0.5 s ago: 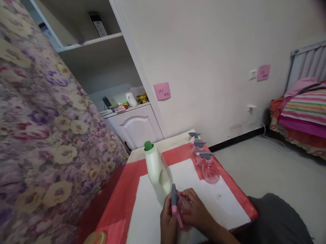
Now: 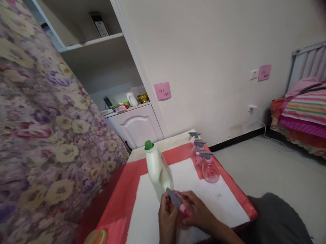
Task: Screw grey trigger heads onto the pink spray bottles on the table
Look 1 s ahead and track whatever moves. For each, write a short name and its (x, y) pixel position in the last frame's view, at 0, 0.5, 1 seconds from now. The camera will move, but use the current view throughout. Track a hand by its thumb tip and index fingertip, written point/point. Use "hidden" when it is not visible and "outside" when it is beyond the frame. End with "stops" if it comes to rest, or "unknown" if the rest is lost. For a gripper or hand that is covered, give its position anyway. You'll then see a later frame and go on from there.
right hand: (186, 224)/(179, 196) (182, 221)/(180, 197) (188, 222)/(185, 190)

